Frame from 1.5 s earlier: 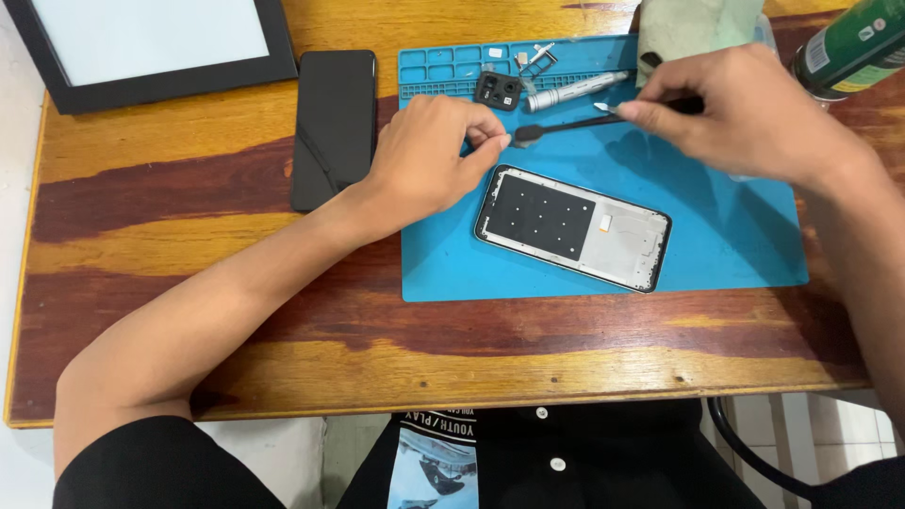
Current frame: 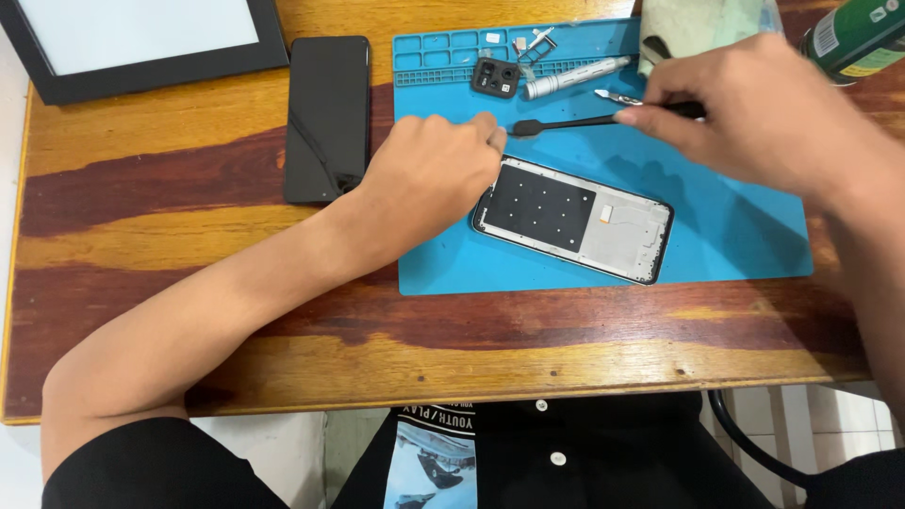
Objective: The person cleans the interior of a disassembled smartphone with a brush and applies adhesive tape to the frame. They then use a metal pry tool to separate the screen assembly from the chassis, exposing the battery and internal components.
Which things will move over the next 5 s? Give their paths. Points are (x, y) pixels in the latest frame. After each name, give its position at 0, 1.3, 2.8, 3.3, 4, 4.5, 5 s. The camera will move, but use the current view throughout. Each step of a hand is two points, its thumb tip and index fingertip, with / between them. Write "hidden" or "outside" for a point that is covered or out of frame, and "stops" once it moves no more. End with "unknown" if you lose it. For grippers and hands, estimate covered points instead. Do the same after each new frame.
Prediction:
left hand: (479, 153)/(475, 144) (479, 152)/(484, 142) (484, 149)/(492, 133) (486, 150)/(489, 135) (477, 150)/(488, 136) (482, 148)/(491, 130) (486, 149)/(487, 137)
right hand: (634, 122)/(668, 110) (625, 127)/(655, 117) (624, 132)/(657, 120) (624, 120)/(651, 110) (616, 127)/(644, 114) (622, 123)/(652, 106) (635, 129)/(671, 114)

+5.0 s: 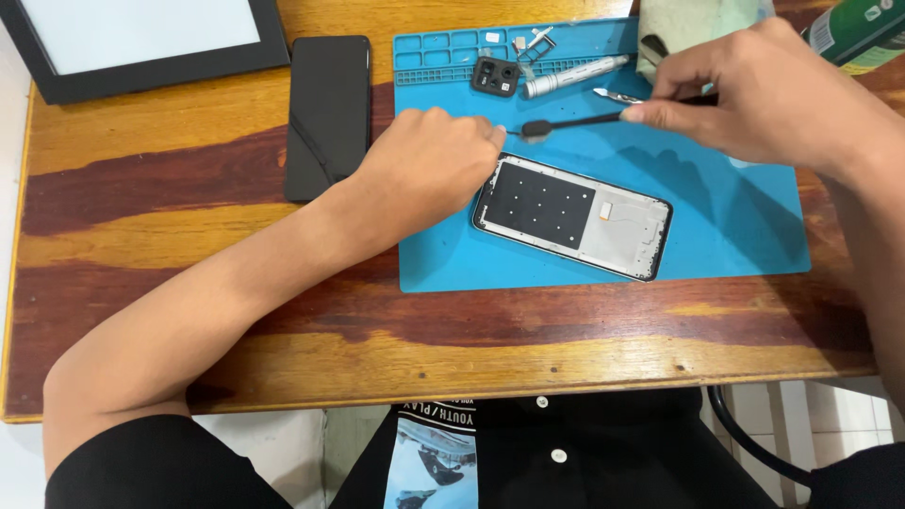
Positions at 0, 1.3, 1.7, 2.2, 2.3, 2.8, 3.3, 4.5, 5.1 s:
black-handled cleaning brush: (615, 117) (613, 119) (651, 116) (711, 142) stops
metal craft knife: (632, 99) (632, 99) (632, 99) (653, 107) (654, 107) (618, 99) (548, 118) (551, 160) (549, 101)
tiny thin black strip: (512, 134) hidden (526, 137) (525, 137) (524, 137) (528, 136) hidden hidden (534, 94)
left hand: (484, 148)/(484, 136) (501, 140)/(509, 133) (504, 141)/(525, 116) (510, 138)/(508, 129) (512, 137)/(503, 129) (513, 137)/(513, 129) (512, 135)/(503, 118) (517, 108)/(535, 100) (517, 110)/(537, 97)
right hand: (632, 127)/(667, 111) (627, 127)/(648, 118) (674, 116)/(690, 100) (674, 122)/(672, 97) (672, 123)/(673, 101) (595, 125)/(590, 89) (541, 137)/(545, 127) (568, 110)/(550, 87) (574, 113)/(549, 94)

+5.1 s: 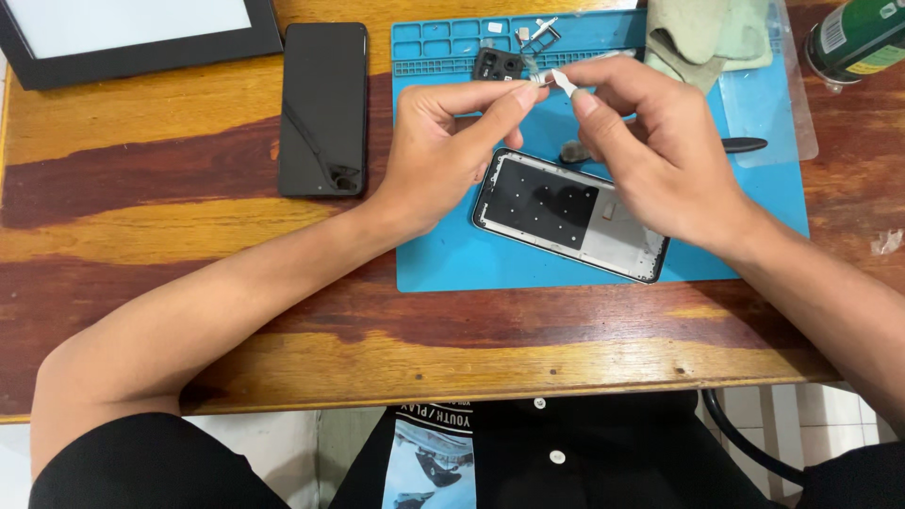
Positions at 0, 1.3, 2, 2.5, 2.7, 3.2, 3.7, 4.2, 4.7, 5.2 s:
metal craft knife: (573, 92) (614, 136) (565, 94) (558, 98) (556, 104) (552, 120) (565, 95) (553, 102) stops
tiny thin black strip: (542, 85) (542, 98) (546, 94) (555, 86) (554, 91) (550, 110) (543, 96) stops
left hand: (524, 101)/(543, 88) (528, 118)/(543, 97) (525, 116)/(545, 97) (528, 113)/(544, 92) (527, 115)/(547, 98) (525, 113)/(537, 121) (522, 107)/(538, 103) (526, 117)/(539, 105) stops
right hand: (582, 105)/(556, 85) (565, 120)/(546, 71) (571, 113)/(544, 73) (569, 119)/(547, 79) (567, 122)/(545, 86) (563, 140)/(543, 111) (576, 106)/(548, 81) (570, 122)/(550, 98) (562, 119)/(536, 86) (567, 115)/(541, 81)

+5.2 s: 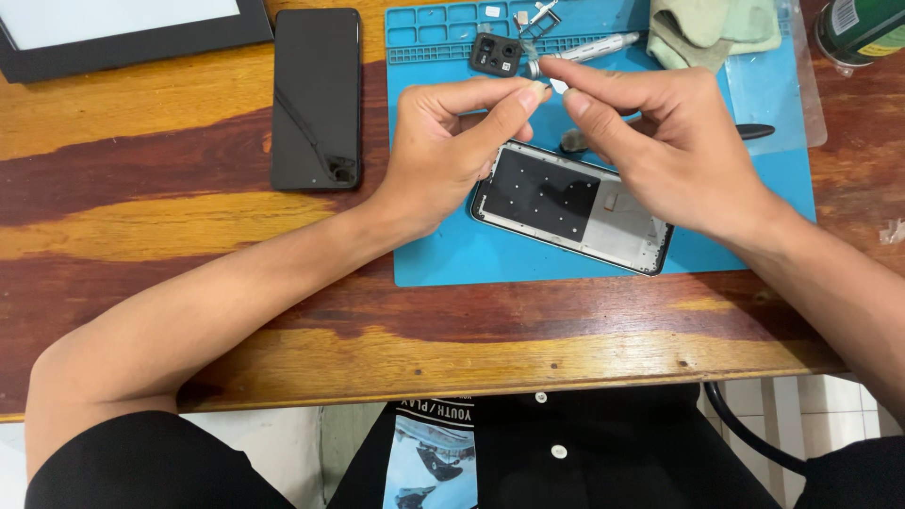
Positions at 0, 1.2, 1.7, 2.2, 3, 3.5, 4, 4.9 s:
metal craft knife: (561, 88) (630, 89) (625, 92) (664, 111) (566, 86) (560, 103) (575, 86) (566, 113)
tiny thin black strip: (547, 86) (560, 97) (570, 107) (564, 87) (566, 98) (559, 96) (562, 89) (560, 104)
left hand: (526, 105)/(544, 93) (538, 118)/(549, 119) (545, 124)/(555, 123) (546, 115)/(561, 104) (551, 121)/(562, 119) stops
right hand: (572, 104)/(545, 68) (598, 104)/(571, 67) (591, 105)/(580, 108) (589, 90)/(563, 61) (581, 104)/(567, 87) (572, 117)/(551, 63) (586, 101)/(557, 56) (575, 131)/(543, 84)

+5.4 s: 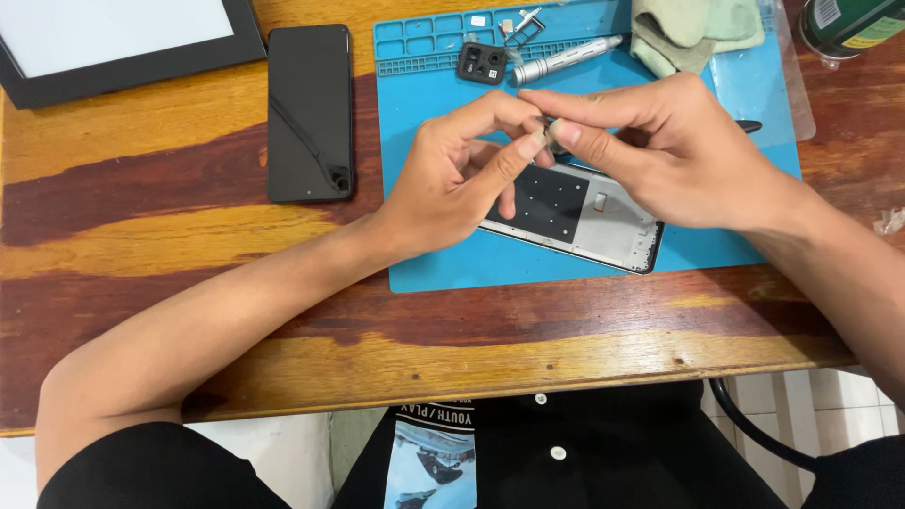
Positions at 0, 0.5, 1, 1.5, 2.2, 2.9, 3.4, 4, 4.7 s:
metal craft knife: (549, 126) (546, 132) (550, 130) (546, 133) (632, 103) (617, 112) (622, 102) (627, 92) (630, 88)
right hand: (563, 138)/(529, 103) (563, 143)/(526, 100) (565, 137)/(530, 99) (562, 145)/(528, 101) (578, 135)/(561, 98) (565, 127)/(562, 125) (582, 107)/(574, 117) (575, 100)/(570, 110) (580, 101)/(584, 111)

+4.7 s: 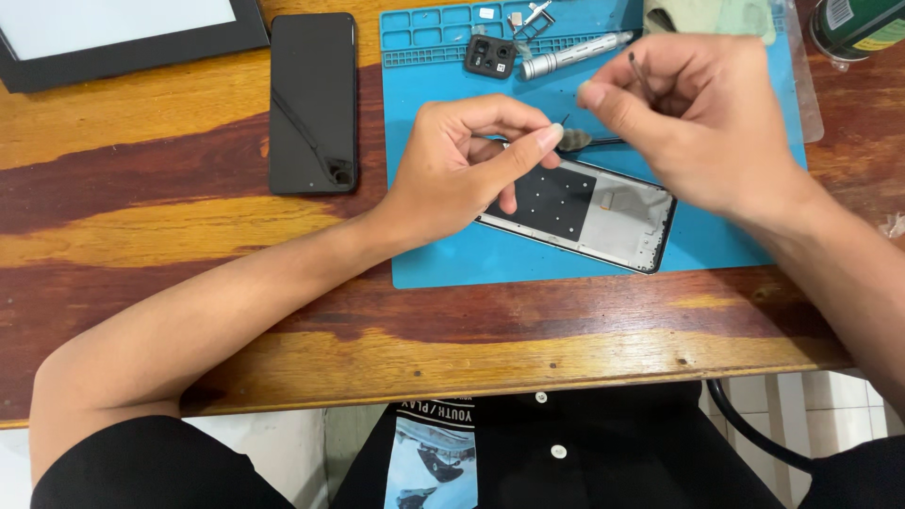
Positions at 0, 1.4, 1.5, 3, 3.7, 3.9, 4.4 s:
metal craft knife: (643, 82) (600, 135) (599, 144) (709, 73) (683, 141) (689, 156) (685, 132)
tiny thin black strip: (566, 119) (546, 137) hidden hidden hidden hidden hidden
disassembled smartphone chassis: (573, 208) (563, 214) (564, 211) (559, 157) (571, 177) stops
left hand: (548, 139)/(558, 138) (480, 241)/(546, 118) (482, 231)/(534, 120) (541, 107)/(560, 32) (557, 109)/(582, 72) (566, 114)/(578, 87) (555, 100)/(583, 77)
right hand: (591, 95)/(594, 105) (574, 142)/(565, 129) (574, 148)/(560, 138) (616, 83)/(617, 55) (629, 88)/(615, 61) (622, 97)/(623, 76) (617, 70)/(622, 57)

